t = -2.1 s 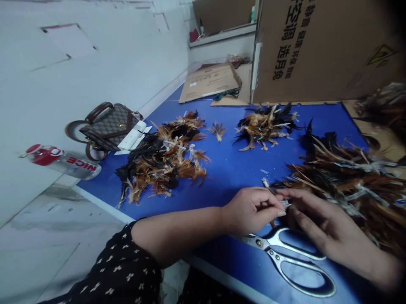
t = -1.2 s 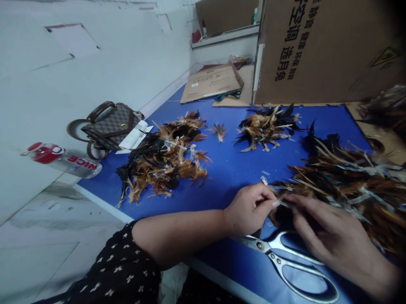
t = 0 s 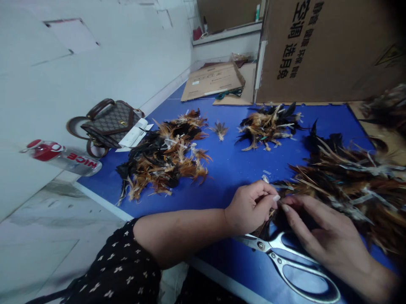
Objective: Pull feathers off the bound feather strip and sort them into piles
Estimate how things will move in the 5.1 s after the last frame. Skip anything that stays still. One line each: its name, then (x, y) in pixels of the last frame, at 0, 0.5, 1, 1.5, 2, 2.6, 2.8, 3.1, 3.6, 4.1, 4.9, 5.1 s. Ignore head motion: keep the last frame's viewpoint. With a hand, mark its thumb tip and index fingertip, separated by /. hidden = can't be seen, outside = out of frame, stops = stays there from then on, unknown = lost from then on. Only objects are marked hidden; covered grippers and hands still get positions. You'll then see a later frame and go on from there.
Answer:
small dark brown feather tuft: (271, 215) (270, 213) (278, 210) (276, 212) (275, 212) (275, 202) (274, 200) (274, 201) (278, 205) (280, 210) (278, 203) (274, 201)
thin white string: hidden hidden hidden hidden hidden (281, 202) (285, 200) (286, 199) (289, 200) (294, 204) (294, 205) (289, 203)
left hand: (279, 199)/(275, 200) (283, 199)/(272, 199) (282, 209)/(277, 197) (278, 203)/(280, 203) (278, 204)/(279, 203) (271, 209)/(271, 204) (269, 209)/(267, 204) (266, 211)/(265, 207) (281, 210)/(277, 207) (278, 211)/(284, 209) (275, 207)/(275, 210) (266, 208)/(265, 207)
right hand: (286, 211)/(283, 205) (288, 218)/(275, 207) (287, 209)/(285, 208) (288, 208)/(285, 207) (286, 211)/(282, 206) (286, 207)/(287, 208) (293, 203)/(295, 205) (295, 201)/(298, 204) (299, 203)/(299, 206) (300, 207)/(300, 208) (303, 209)/(300, 210) (299, 207)/(301, 210)

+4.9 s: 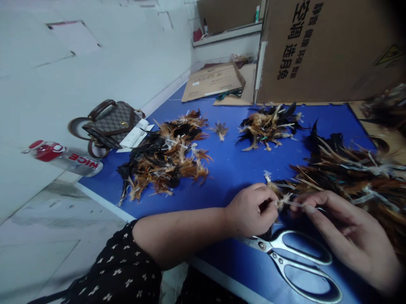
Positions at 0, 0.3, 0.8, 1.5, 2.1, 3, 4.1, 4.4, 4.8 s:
small dark brown feather tuft: (279, 203) (275, 201) (279, 204) (280, 207) (277, 206) (273, 205) (273, 191) (274, 191) (262, 174)
thin white string: (296, 204) (290, 203) (297, 204) (287, 202) hidden hidden hidden hidden hidden
left hand: (276, 207)/(276, 210) (267, 208)/(266, 207) (272, 204)/(276, 202) (279, 205)/(273, 207) (297, 204)/(286, 199) (288, 200)/(279, 204) (276, 198)/(278, 199) (278, 206)/(285, 198) (293, 199)/(285, 197)

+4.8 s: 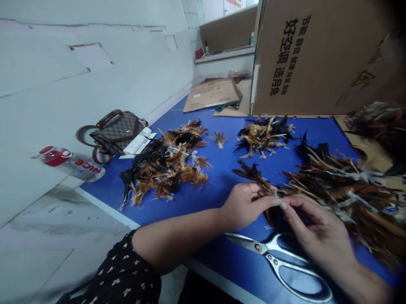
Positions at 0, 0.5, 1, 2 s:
small dark brown feather tuft: (257, 179) (257, 172) (242, 167) (254, 181)
left hand: (283, 200)/(277, 200) (258, 182)/(253, 192) (259, 176)/(255, 185) (280, 193)/(276, 203)
right hand: (283, 206)/(280, 206) (290, 203)/(285, 200) (291, 203)/(286, 199) (284, 211)/(277, 207)

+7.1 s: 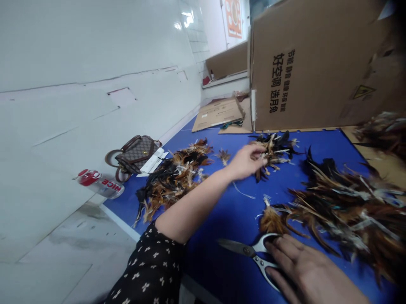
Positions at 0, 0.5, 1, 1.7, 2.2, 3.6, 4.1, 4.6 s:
golden brown feather bundle with white tie: (271, 219) (283, 211) (291, 207) (282, 236) hidden hidden hidden hidden
large bound feather strip: (349, 211) (349, 211) (349, 211) (349, 211) hidden (352, 205) (332, 195) (333, 195)
left hand: (265, 160)/(265, 155) (265, 200)/(266, 204) (274, 200)/(269, 201) (256, 198)/(257, 195) (221, 170)/(227, 164) (218, 168)/(223, 162) (232, 168)/(231, 156) (211, 168)/(207, 164)

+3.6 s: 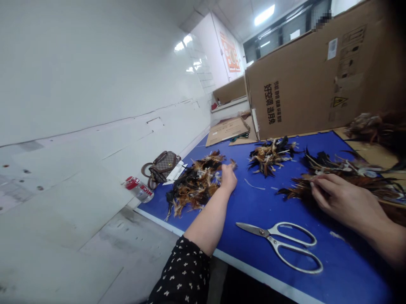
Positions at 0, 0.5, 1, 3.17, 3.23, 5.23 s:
large bound feather strip: (339, 182) (326, 178) (326, 177) (329, 180) (329, 180) (341, 184)
long black feather: hidden hidden hidden (221, 154) (223, 154) (275, 191)
left hand: (231, 170)/(234, 166) (243, 169)/(241, 160) (225, 173)/(221, 170) (234, 166)/(227, 165) (235, 166)/(228, 166) (268, 191)/(278, 185)
right hand: (313, 184)/(313, 184) (307, 186)/(308, 188) (307, 190)/(304, 190) (305, 192)/(303, 194) (305, 193)/(303, 194) (302, 195)/(289, 184)

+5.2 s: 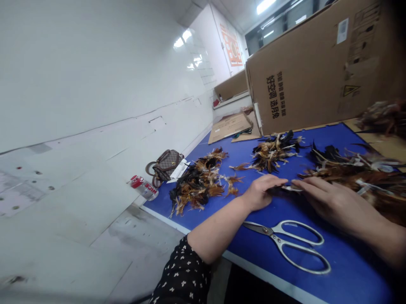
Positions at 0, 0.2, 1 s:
large bound feather strip: (352, 180) (339, 182) (345, 176)
long black feather: (279, 187) (243, 161) hidden
left hand: (272, 188)/(282, 181) (235, 170)/(240, 164) unknown
right hand: (308, 191)/(293, 181) (329, 175)/(331, 160) (320, 182)/(308, 171)

